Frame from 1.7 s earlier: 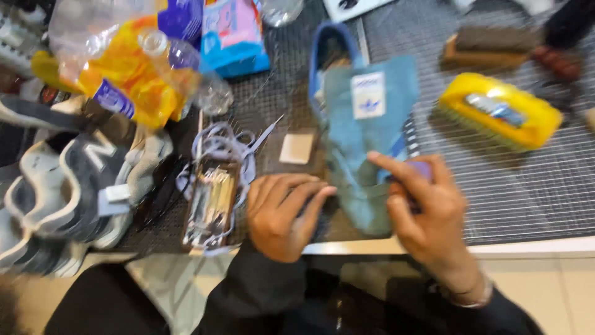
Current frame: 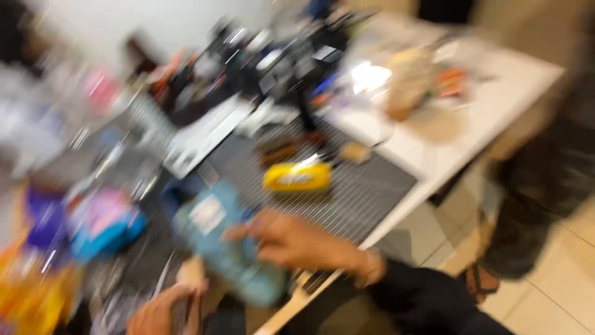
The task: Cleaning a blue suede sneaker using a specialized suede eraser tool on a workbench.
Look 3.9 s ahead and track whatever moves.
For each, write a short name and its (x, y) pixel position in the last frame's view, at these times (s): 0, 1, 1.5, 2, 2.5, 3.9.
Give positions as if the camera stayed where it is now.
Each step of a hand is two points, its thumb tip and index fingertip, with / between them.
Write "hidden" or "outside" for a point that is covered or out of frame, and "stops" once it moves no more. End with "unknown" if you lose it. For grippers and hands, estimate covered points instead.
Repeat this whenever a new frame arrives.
purple suede eraser: hidden (255, 267) (269, 254) (284, 240) (291, 239) (291, 240)
blue suede Adidas sneaker: (223, 240) (217, 246) (194, 254) (212, 249) (219, 246) (219, 246)
left hand: (204, 293)/(200, 292) (279, 314)/(253, 286) (283, 311)/(241, 292) (275, 322)/(244, 302) (276, 307)/(268, 296) (269, 311)/(247, 276)
right hand: (259, 252)/(227, 236) (257, 271)/(251, 259) unknown

